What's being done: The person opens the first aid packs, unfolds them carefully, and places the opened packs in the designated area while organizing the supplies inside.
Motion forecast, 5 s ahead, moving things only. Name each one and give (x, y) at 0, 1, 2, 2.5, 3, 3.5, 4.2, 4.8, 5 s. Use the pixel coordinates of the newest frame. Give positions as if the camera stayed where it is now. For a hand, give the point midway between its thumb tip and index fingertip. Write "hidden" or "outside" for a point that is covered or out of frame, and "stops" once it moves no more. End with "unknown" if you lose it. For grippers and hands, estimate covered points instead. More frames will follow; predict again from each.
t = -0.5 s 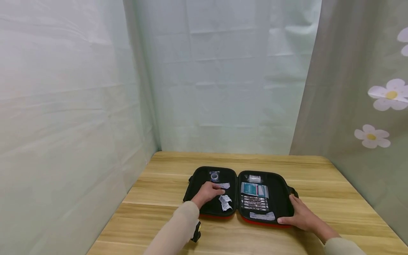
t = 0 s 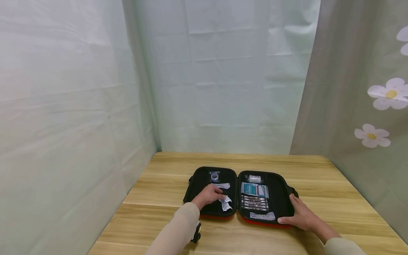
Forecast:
small white first aid packet: (225, 199) (221, 194) (200, 186) (203, 189) (205, 193) (207, 193) (214, 193) stops
left hand: (217, 197) (212, 193) (190, 185) (192, 190) (194, 193) (194, 192) (198, 188) (203, 185) (208, 186)

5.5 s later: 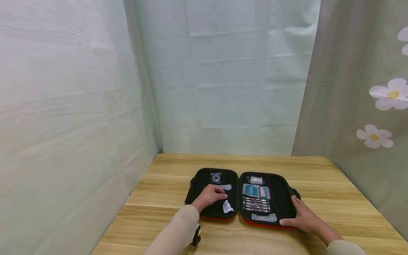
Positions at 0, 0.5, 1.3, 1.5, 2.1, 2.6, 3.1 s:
small white first aid packet: (228, 207) (228, 207) (225, 206) (223, 205) (210, 189) (199, 193) (200, 198)
left hand: (220, 197) (221, 203) (217, 205) (215, 203) (200, 187) (189, 191) (191, 196)

